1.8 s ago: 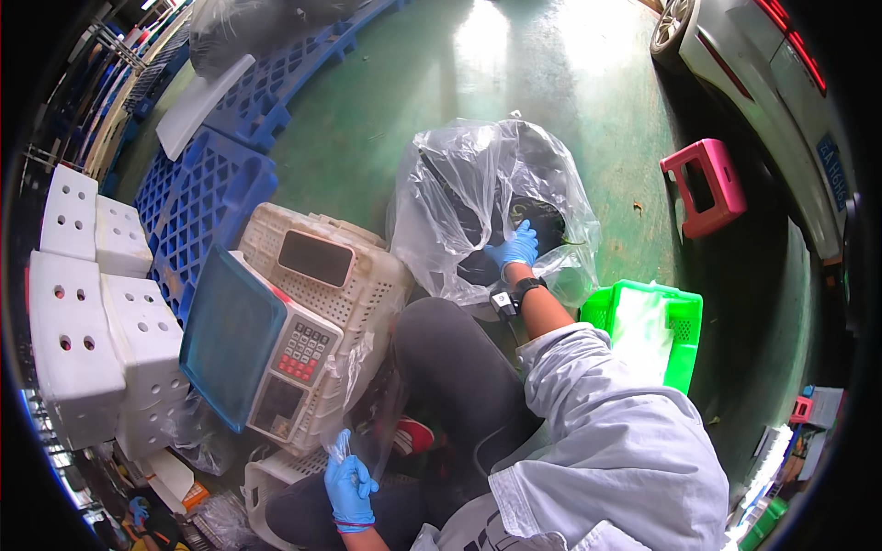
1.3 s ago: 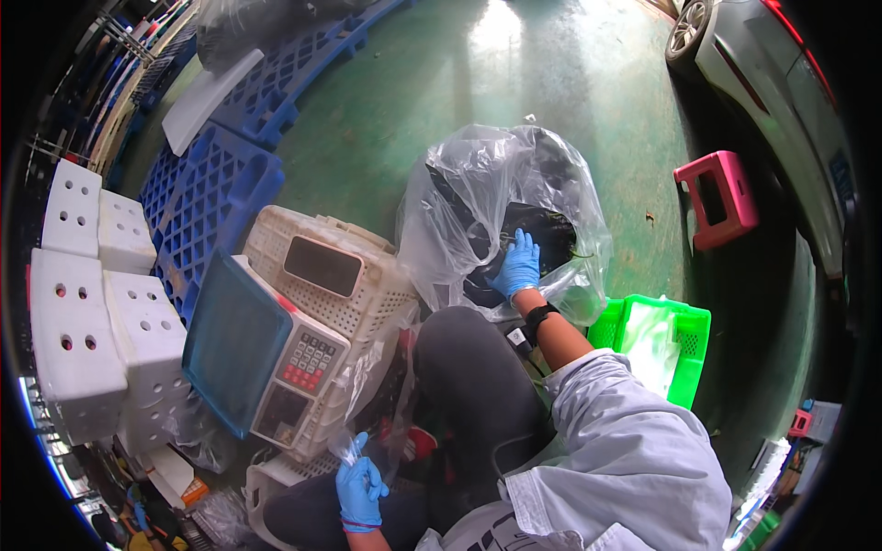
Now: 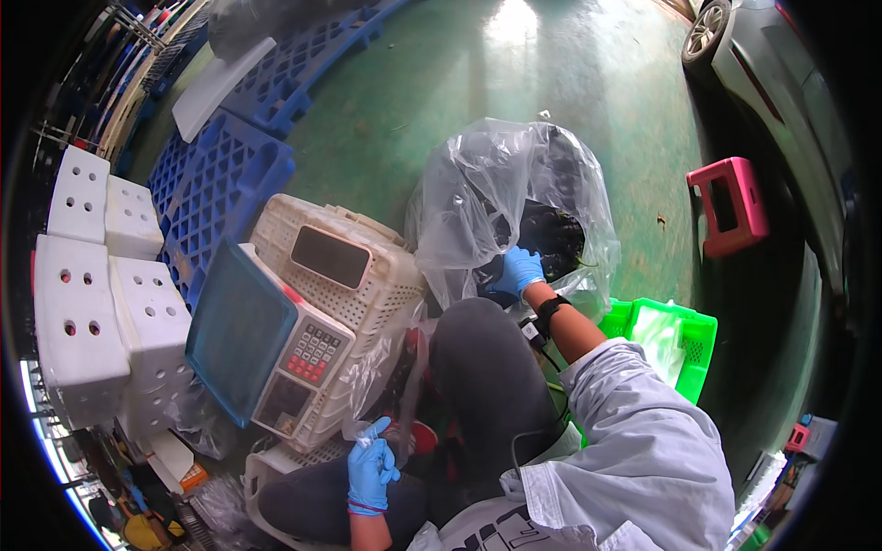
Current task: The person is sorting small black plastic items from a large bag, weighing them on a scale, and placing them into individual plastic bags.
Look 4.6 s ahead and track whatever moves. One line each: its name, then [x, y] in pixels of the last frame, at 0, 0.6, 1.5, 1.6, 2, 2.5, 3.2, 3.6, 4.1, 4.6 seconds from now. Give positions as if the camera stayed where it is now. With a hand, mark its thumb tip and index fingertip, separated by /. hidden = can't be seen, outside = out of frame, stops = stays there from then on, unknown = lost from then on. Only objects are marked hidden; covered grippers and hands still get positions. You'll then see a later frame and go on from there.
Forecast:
clear plastic packing bag: [386, 379] [379, 379] [367, 417] [367, 416] [368, 421] [368, 419] [365, 423] [361, 433] [374, 412] [391, 407]
bunch of dark slender eggplants: hidden [570, 234] [423, 379] [390, 393] [374, 396] [390, 384] [379, 395] [390, 398] [364, 424] hidden
left hand: [378, 436]/[385, 420] [366, 444]/[373, 428] [346, 444]/[331, 418] [346, 446]/[330, 420] [345, 445]/[330, 418] [350, 446]/[335, 422] [338, 453]/[322, 428] [356, 465]/[335, 437] [342, 453]/[327, 426] [342, 459]/[349, 441]
right hand: [491, 283]/[506, 251] [551, 238]/[560, 232] [456, 340]/[437, 335] [395, 371]/[391, 361] [409, 406]/[379, 385] [412, 361]/[406, 339] [475, 346]/[468, 336] [397, 372]/[389, 366] [445, 342]/[445, 334] [492, 259]/[485, 258]

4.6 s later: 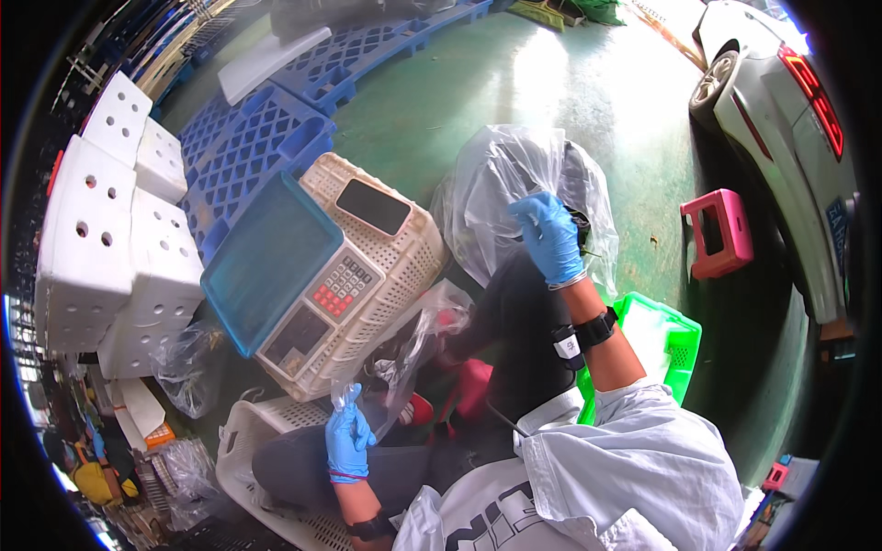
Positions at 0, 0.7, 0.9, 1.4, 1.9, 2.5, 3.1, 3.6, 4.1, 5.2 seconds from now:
clear plastic packing bag: [407, 351] [400, 343] [399, 345] [409, 339] [399, 354] [389, 366] [388, 361] [390, 358] [404, 348] [250, 268]
bunch of dark slender eggplants: hidden hidden hidden [630, 231] [599, 214] [404, 350] [428, 332] [394, 356] [401, 351] hidden
left hand: [348, 399]/[356, 384] [352, 380]/[358, 364] [347, 383]/[355, 368] [347, 381]/[358, 367] [341, 399]/[349, 383] [355, 391]/[342, 365] [357, 399]/[343, 372] [363, 402]/[349, 372] [349, 409]/[337, 378] [209, 346]/[171, 308]
right hand: [523, 213]/[518, 210] [527, 279]/[528, 280] [549, 257]/[554, 255] [644, 199]/[647, 212] [584, 199]/[579, 201] [404, 332]/[396, 329] [416, 289]/[429, 304] [395, 345]/[386, 335] [436, 329]/[422, 308] [292, 198]/[273, 195]

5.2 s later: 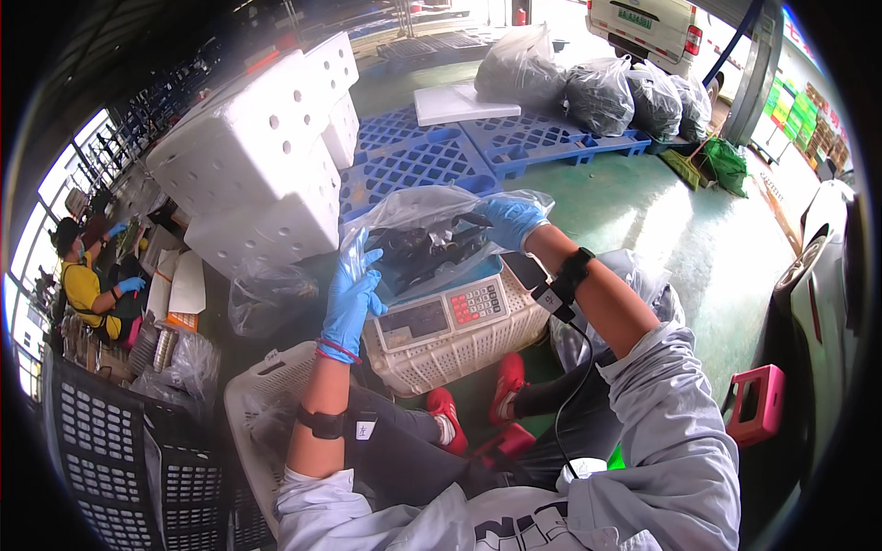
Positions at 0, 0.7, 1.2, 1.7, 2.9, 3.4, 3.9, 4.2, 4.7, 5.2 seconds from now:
bunch of dark eggplants with green stems: hidden hidden hidden hidden hidden hidden hidden [612, 351] [642, 369] [617, 358]
left hand: [373, 272]/[361, 227] [302, 339]/[300, 329] [297, 351]/[296, 342] [289, 343]/[292, 346] [295, 344]/[299, 345] [303, 349]/[304, 341] [300, 348]/[303, 347] [312, 345]/[314, 345] [299, 348]/[301, 339] [297, 349]/[299, 341]
right hand: [490, 219]/[474, 209] [687, 310]/[683, 303] [607, 373]/[615, 365] [572, 371]/[578, 375] [592, 358]/[596, 358] [609, 356]/[615, 347] [593, 354]/[600, 363] [598, 364]/[602, 370] [646, 365]/[649, 361] [607, 370]/[607, 372]

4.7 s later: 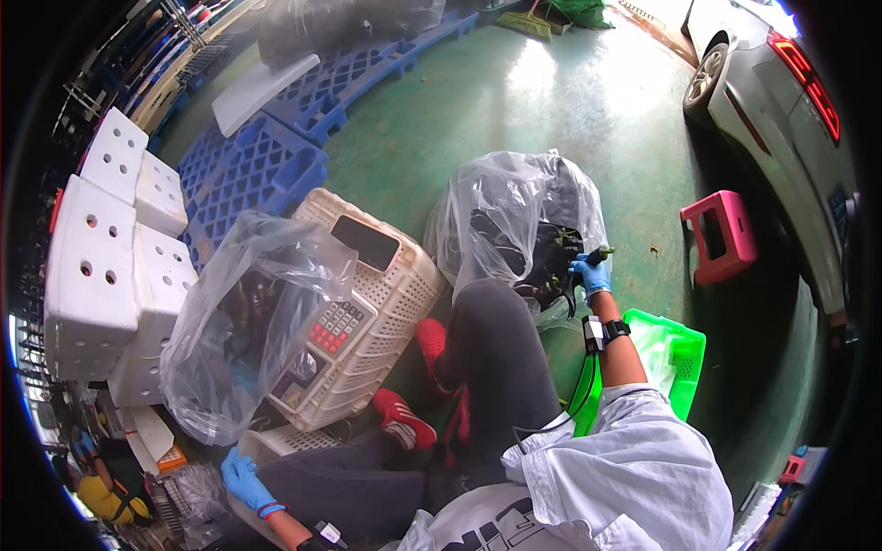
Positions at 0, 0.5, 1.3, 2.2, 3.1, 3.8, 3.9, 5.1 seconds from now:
bunch of dark eggplants with green stems: [572, 264] [538, 264] [601, 257] [411, 419] [371, 416] [423, 383] [423, 385] [314, 386]
left hand: [236, 455]/[233, 445] [236, 457]/[233, 447] [324, 436]/[326, 428] [384, 405]/[403, 379] [373, 419]/[371, 398] [354, 422]/[363, 387] [345, 426]/[364, 388] [214, 389]/[168, 400]
right hand: [574, 259]/[575, 252] [533, 282]/[535, 283] [622, 255]/[615, 243] [437, 427]/[409, 401] [587, 221]/[602, 203] [421, 377]/[418, 394] [421, 376]/[419, 395] [285, 352]/[310, 389]

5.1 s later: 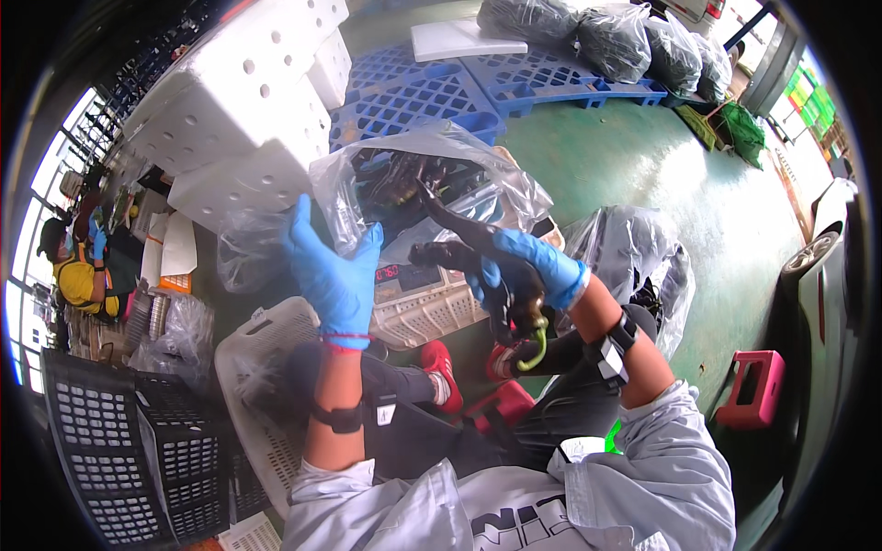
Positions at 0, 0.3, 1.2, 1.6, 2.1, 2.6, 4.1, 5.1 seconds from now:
clear plastic packing bag: [420, 186] [408, 180] [422, 193] [415, 196] [402, 192] stops
bunch of dark eggplants with green stems: [503, 269] [407, 204] [439, 208] hidden hidden hidden hidden hidden
left hand: [369, 223]/[314, 200] [342, 205]/[339, 173] [377, 239]/[355, 187] [357, 246]/[335, 210] [282, 311]/[270, 289] [294, 340]/[278, 332] [302, 313]/[291, 305] [375, 314]/[374, 309]
right hand: [504, 227]/[492, 271] [367, 176]/[379, 185] [451, 230]/[461, 208] [474, 191]/[481, 179] [493, 195]/[498, 190] [417, 188]/[420, 151] [617, 320]/[618, 317] [695, 337]/[703, 342]

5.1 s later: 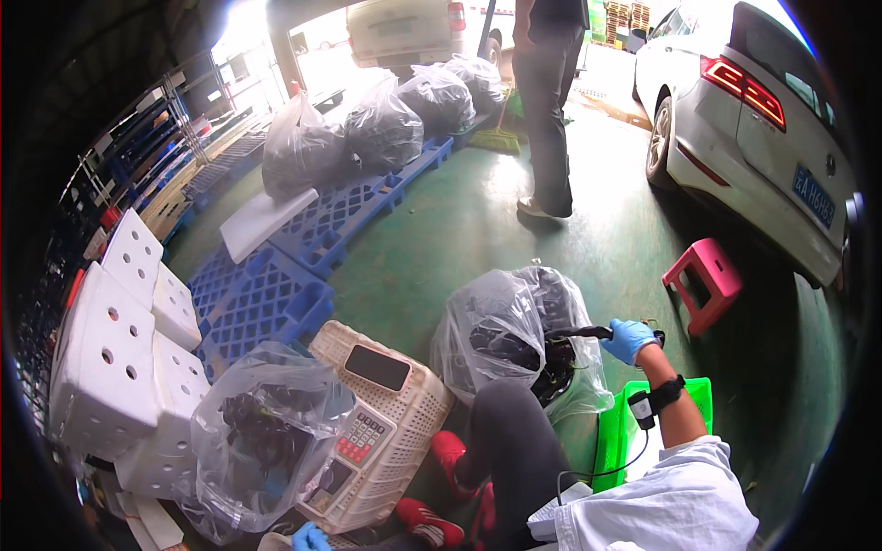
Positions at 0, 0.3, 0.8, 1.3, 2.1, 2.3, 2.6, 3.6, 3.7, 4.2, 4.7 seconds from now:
long dark eggplant: [593, 332] [473, 398] [359, 529] [387, 518] outside outside outside [364, 491] [347, 471] [240, 403] hidden
left hand: [315, 531]/[313, 526] [438, 489]/[430, 469] [406, 521]/[391, 499] [426, 505]/[424, 488] [355, 546]/[360, 524] [356, 549]/[360, 527] [359, 545]/[365, 523] [360, 528]/[370, 506] [354, 529]/[361, 510] outside outside
right hand: [603, 337]/[615, 332] [525, 415]/[529, 398] [413, 478]/[413, 482] [409, 481]/[404, 462] [260, 451]/[255, 438] [251, 436]/[248, 426] [264, 456]/[248, 444] [427, 494]/[417, 491] [405, 480]/[397, 476] [251, 412]/[245, 399] [271, 431]/[257, 421]

